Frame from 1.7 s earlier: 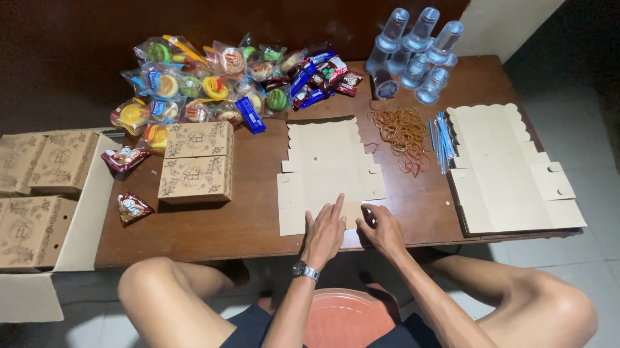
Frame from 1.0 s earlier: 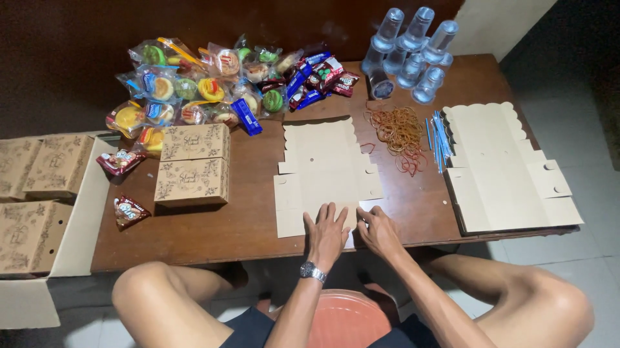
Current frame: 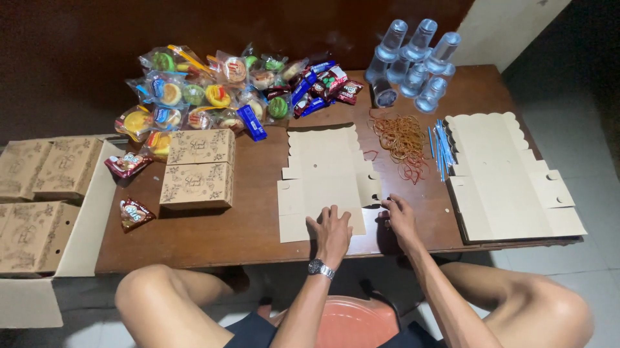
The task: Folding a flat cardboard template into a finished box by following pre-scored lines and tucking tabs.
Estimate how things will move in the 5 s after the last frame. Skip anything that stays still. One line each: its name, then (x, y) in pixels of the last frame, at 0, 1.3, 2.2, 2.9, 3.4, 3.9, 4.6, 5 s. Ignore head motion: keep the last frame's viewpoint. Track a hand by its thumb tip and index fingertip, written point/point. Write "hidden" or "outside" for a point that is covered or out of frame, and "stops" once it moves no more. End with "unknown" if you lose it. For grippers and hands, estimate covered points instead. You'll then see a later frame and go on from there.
brown cardboard box template: (328, 181) (326, 180) (326, 180) (326, 181) (328, 194) stops
left hand: (349, 229)/(349, 218) (351, 227)/(347, 209) (350, 228)/(346, 209) (352, 226)/(351, 197) (355, 237)/(351, 206) (351, 216)/(351, 184) (351, 216)/(344, 187) (350, 215)/(344, 187)
right hand: (385, 201)/(389, 196) (359, 198)/(355, 179) (361, 209)/(358, 194) (366, 200)/(362, 196) (378, 180)/(370, 174) (355, 186)/(357, 174) (356, 187)/(353, 178) (356, 201)/(355, 193)

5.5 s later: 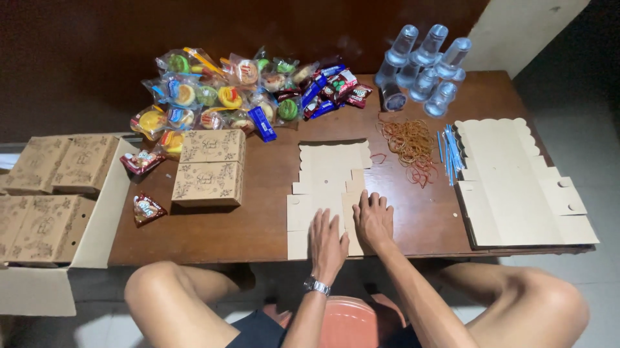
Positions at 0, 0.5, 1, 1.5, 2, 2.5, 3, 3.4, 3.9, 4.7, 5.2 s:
left hand: (346, 233)/(338, 216) (316, 252)/(296, 244) (337, 253)/(315, 236) (329, 262)/(315, 245) (318, 252)/(294, 228) (321, 251)/(313, 214) (330, 235)/(323, 212) (331, 214)/(322, 193) (338, 242)/(322, 221) (321, 220)/(318, 202) (323, 214)/(316, 196)

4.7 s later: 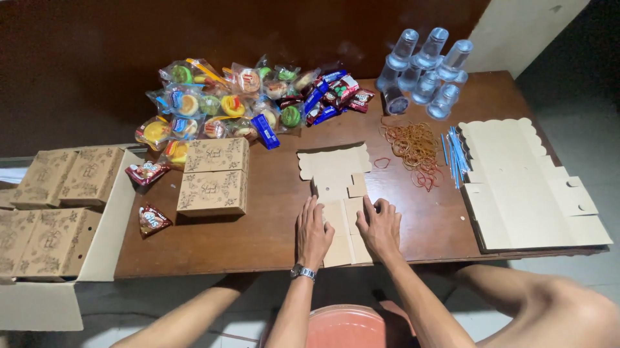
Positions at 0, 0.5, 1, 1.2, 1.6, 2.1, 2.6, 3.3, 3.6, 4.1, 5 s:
left hand: (326, 226)/(323, 207) (328, 219)/(320, 201) (317, 193)/(317, 192) (318, 188)/(315, 186) (315, 189)/(314, 183) (315, 211)/(316, 199) (324, 202)/(312, 178) (323, 186)/(314, 169) (326, 185)/(319, 165) (319, 163)/(317, 150) (307, 165)/(312, 151)

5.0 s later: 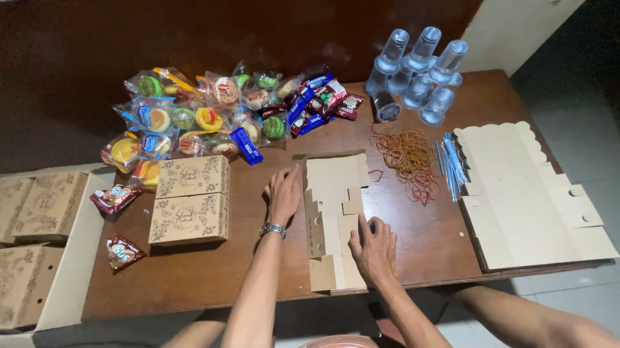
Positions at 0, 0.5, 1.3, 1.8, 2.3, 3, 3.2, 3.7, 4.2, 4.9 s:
left hand: (293, 185)/(298, 169) (320, 186)/(315, 177) (320, 194)/(312, 180) (320, 195)/(312, 180) (320, 196)/(312, 181) (307, 180)/(292, 167) (308, 179)/(290, 164) (309, 178)/(303, 158) (311, 179)/(300, 154) (293, 179)/(293, 171)
right hand: (352, 233)/(360, 217) (360, 218)/(362, 216) (355, 182)/(356, 172) (349, 180)/(350, 161) (357, 188)/(354, 185) (354, 191)/(363, 156) (355, 187)/(361, 156) (349, 189)/(349, 154) (345, 193)/(347, 147) (359, 188)/(355, 169)

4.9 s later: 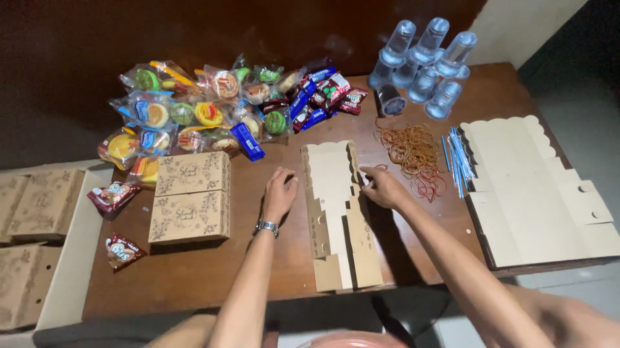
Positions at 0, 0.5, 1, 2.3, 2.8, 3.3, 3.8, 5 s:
left hand: (295, 180)/(295, 172) (313, 301)/(308, 277) (325, 261)/(315, 253) (321, 252)/(310, 263) (324, 254)/(313, 264) (316, 254)/(308, 251) (312, 265)/(303, 250) (320, 263)/(312, 248)
right hand: (364, 188)/(359, 169) (365, 273)/(371, 246) (359, 266)/(368, 243) (379, 259)/(386, 248) (334, 268)/(339, 258) (324, 270)/(323, 262) (327, 263)/(325, 261) (326, 265)/(321, 262)

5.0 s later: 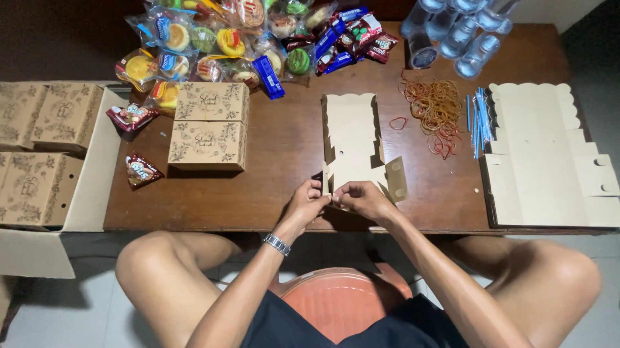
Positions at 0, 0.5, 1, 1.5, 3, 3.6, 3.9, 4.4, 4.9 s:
brown cardboard box template: (353, 159) (355, 160) (354, 159) (356, 160) (364, 161) stops
left hand: (331, 199)/(324, 186) (330, 198)/(321, 186) (339, 198)/(323, 188) (332, 200)/(327, 194) (403, 209)/(393, 205) (398, 197)/(397, 191) (394, 197)/(392, 191) (403, 198)/(393, 192) (394, 198)/(395, 193)
right hand: (338, 200)/(333, 197) (335, 198)/(331, 196) (338, 197)/(335, 196) (337, 198)/(332, 191) (418, 192)/(421, 190) (407, 200)/(401, 200) (401, 200)/(401, 201) stops

